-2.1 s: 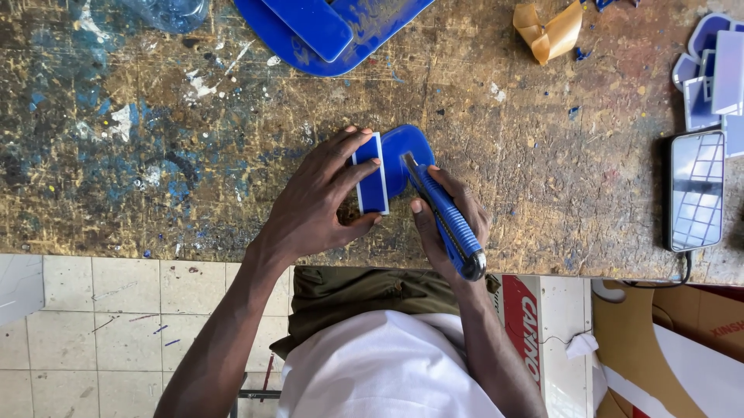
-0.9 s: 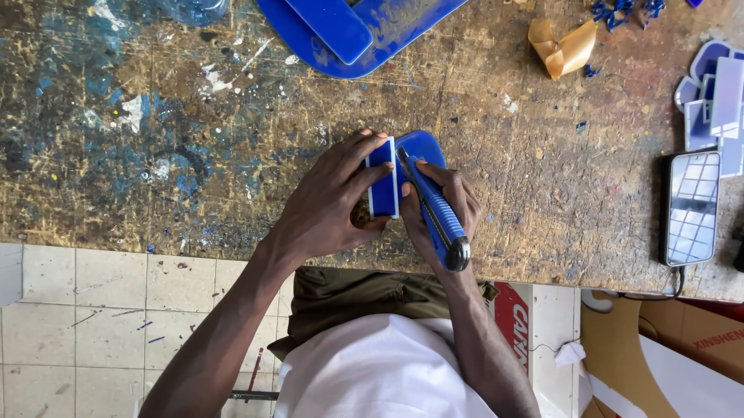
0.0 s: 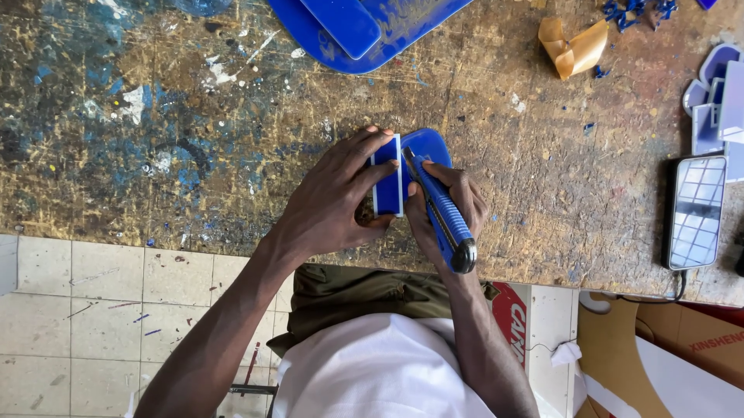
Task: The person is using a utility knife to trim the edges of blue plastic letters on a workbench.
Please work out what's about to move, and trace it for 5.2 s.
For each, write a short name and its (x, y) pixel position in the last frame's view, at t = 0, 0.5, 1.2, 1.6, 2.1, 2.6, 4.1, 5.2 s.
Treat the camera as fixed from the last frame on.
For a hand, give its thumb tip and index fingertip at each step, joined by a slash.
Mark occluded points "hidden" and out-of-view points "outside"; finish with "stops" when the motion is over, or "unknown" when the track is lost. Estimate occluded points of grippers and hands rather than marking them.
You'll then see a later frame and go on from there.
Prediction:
blue utility knife: (443, 211) (442, 212) (440, 216) (441, 221) (441, 228) (444, 233) (458, 219) (454, 246)
blue rectangular piece with white border: (387, 175) (387, 175) (387, 175) (387, 175) (386, 176) (386, 175) (381, 191) (388, 191)
left hand: (390, 221)/(397, 167) (390, 219)/(396, 166) (391, 217)/(396, 165) (390, 217)/(397, 166) (390, 219)/(395, 168) (392, 217)/(395, 166) (381, 239)/(393, 192) (392, 237)/(402, 181)
right hand: (416, 181)/(425, 164) (416, 184)/(421, 165) (415, 190)/(419, 173) (417, 196)/(418, 178) (415, 204)/(419, 187) (420, 207)/(423, 190) (429, 191)/(441, 175) (422, 232)/(447, 204)

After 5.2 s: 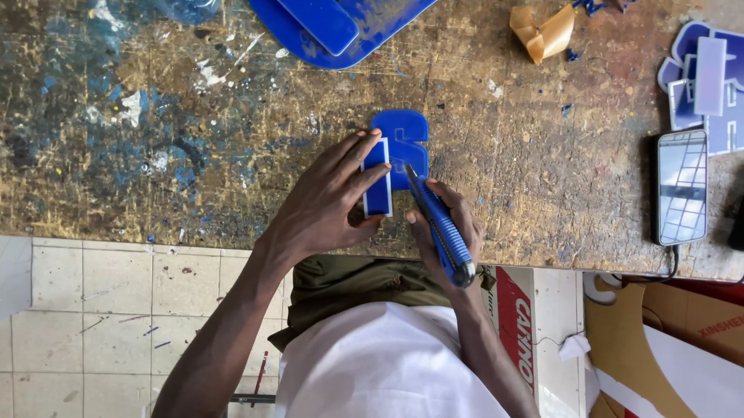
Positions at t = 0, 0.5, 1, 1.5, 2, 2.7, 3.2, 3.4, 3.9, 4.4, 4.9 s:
blue utility knife: (441, 225) (442, 217) (493, 183) (456, 197) (455, 200) (451, 199) (446, 202) (446, 201) (438, 206) (431, 210) (432, 232)
blue rectangular piece with white border: (375, 178) (372, 183) (387, 194) (389, 175) stops
left hand: (382, 222)/(389, 167) (379, 229)/(380, 176) (392, 245)/(400, 187) (387, 221)/(400, 172) (388, 219)/(402, 177) (393, 216)/(404, 176) stops
right hand: (410, 214)/(431, 184) (409, 203)/(432, 170) (458, 156)/(478, 133) (431, 169)/(445, 152) (424, 173)/(434, 159) (426, 173)/(436, 160) (422, 179)/(432, 162) (422, 179)/(431, 161) (416, 182)/(428, 165) (411, 183)/(422, 169) (413, 208)/(421, 190)

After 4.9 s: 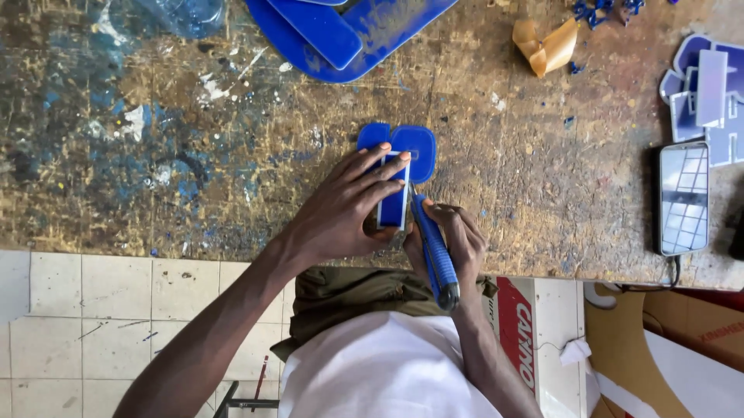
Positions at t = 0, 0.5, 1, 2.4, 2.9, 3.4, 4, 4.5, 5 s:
blue utility knife: (435, 247) (469, 244) (468, 240) (489, 224) (485, 197) (482, 196) (481, 196) (481, 196) (499, 176)
blue rectangular piece with white border: (394, 190) (394, 192) (397, 187) (406, 185) (413, 169) (417, 168) stops
left hand: (397, 232)/(403, 187) (394, 232)/(411, 181) (399, 228)/(417, 176) (405, 230)/(433, 173) (415, 210)/(427, 158) (423, 210)/(429, 160) stops
right hand: (415, 223)/(423, 206) (442, 216)/(458, 202) (442, 213)/(456, 196) (466, 201)/(475, 184) (458, 171)/(472, 154) (456, 169)/(470, 155) (453, 169)/(464, 155) (453, 171)/(461, 151) (463, 158)/(463, 140)

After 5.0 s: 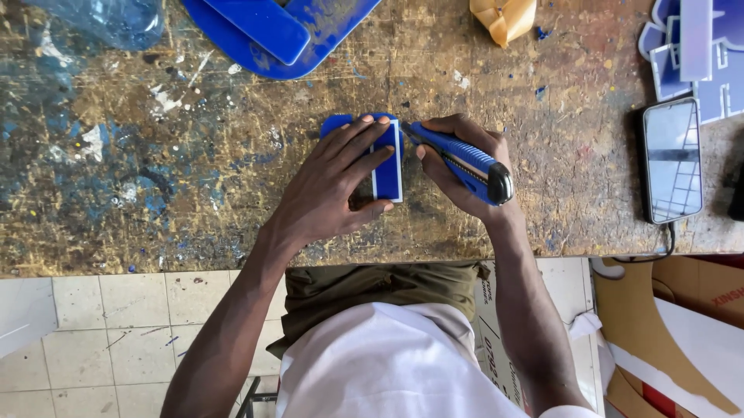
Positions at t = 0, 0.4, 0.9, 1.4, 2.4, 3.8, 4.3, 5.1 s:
blue utility knife: (462, 161) (450, 177) (436, 183) (438, 186) (441, 188) (484, 199) (459, 208) (397, 226)
blue rectangular piece with white border: (386, 160) (386, 162) (385, 161) (385, 160) (385, 161) (384, 160) (379, 164) (351, 126)
left hand: (395, 204)/(393, 150) (395, 203)/(394, 150) (392, 202)/(394, 149) (390, 202)/(394, 148) (391, 203)/(394, 151) (389, 203)/(393, 150) (384, 210)/(387, 159) (328, 172)/(352, 144)
right hand: (423, 146)/(421, 127) (414, 159)/(417, 135) (409, 162)/(412, 143) (413, 161)/(419, 142) (414, 162)/(418, 145) (456, 169)/(467, 156) (430, 185)/(448, 161) (364, 216)/(393, 175)

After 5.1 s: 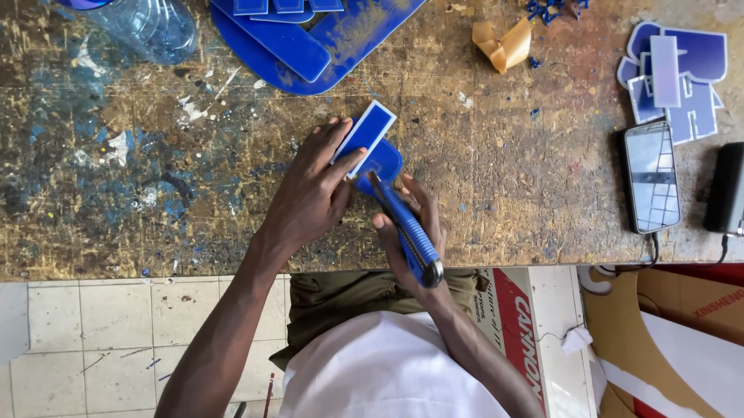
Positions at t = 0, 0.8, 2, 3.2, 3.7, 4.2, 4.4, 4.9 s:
blue utility knife: (408, 230) (404, 233) (384, 239) (462, 214) stops
blue rectangular piece with white border: (364, 138) (359, 141) (320, 160) (388, 183) (389, 182) (388, 181) (388, 182) (397, 188)
blue plastic letter S: (365, 159) (359, 158) (329, 169) (385, 173) stops
left hand: (341, 180)/(364, 155) (348, 170)/(349, 138) (324, 187)/(333, 150) (395, 222)/(397, 173) (393, 221)/(399, 174) (394, 221)/(399, 175) (394, 221)/(400, 176) (403, 228)/(409, 184)
right hand: (377, 220)/(404, 182) (374, 233)/(400, 183) (353, 243)/(351, 193) (428, 196)/(433, 176) (441, 192)/(439, 179) (437, 195)/(437, 182) stops

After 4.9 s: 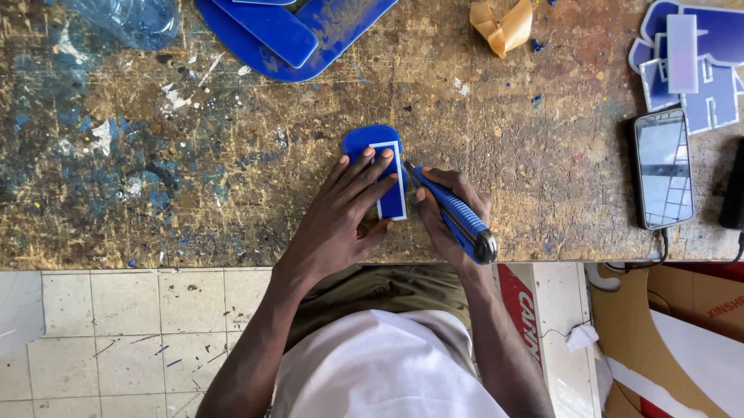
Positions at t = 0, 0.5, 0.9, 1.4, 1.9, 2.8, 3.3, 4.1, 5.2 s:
blue utility knife: (455, 212) (457, 211) (458, 205) (455, 211) (449, 228) (476, 218) (484, 219) (445, 217) (442, 211)
left hand: (394, 223)/(400, 177) (397, 224)/(398, 183) (402, 223)/(395, 187) (402, 221)/(397, 185) (385, 224)/(386, 186) stops
right hand: (424, 187)/(423, 173) (422, 189)/(418, 173) (422, 185)/(417, 171) (419, 192)/(419, 173) (419, 209)/(429, 184) (448, 196)/(454, 175) (458, 197)/(460, 174) (417, 199)/(426, 177) (415, 194)/(423, 173)

